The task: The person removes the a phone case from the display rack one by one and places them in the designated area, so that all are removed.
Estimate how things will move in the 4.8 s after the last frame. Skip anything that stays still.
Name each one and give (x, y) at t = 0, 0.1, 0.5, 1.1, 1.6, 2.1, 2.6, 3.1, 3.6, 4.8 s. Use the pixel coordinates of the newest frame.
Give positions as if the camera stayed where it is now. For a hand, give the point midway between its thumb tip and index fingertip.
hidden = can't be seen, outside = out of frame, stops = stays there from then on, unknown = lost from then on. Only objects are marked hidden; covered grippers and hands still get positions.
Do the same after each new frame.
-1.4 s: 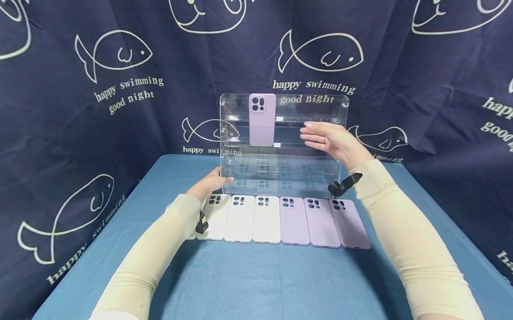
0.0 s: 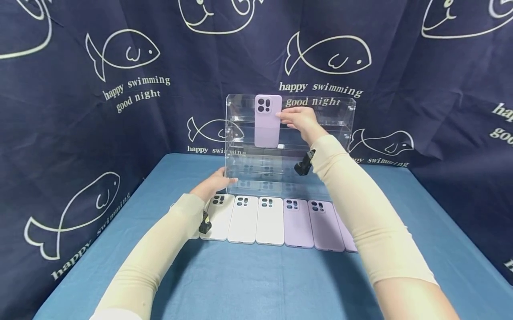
light purple phone case: (268, 122) (268, 121) (268, 122) (268, 119) (272, 110) (278, 98) (289, 100) (304, 114) (321, 131) (368, 189)
right hand: (284, 113) (284, 114) (283, 115) (283, 112) (287, 104) (294, 91) (305, 94) (321, 107) (338, 125) (381, 179)

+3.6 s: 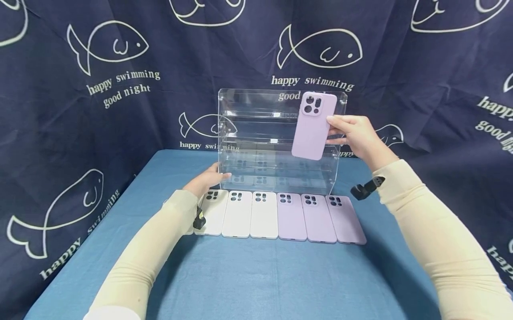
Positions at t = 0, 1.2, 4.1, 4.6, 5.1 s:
light purple phone case: (313, 125) (359, 182) (374, 220) stops
right hand: (330, 119) (372, 172) (382, 207) (383, 209) (386, 192)

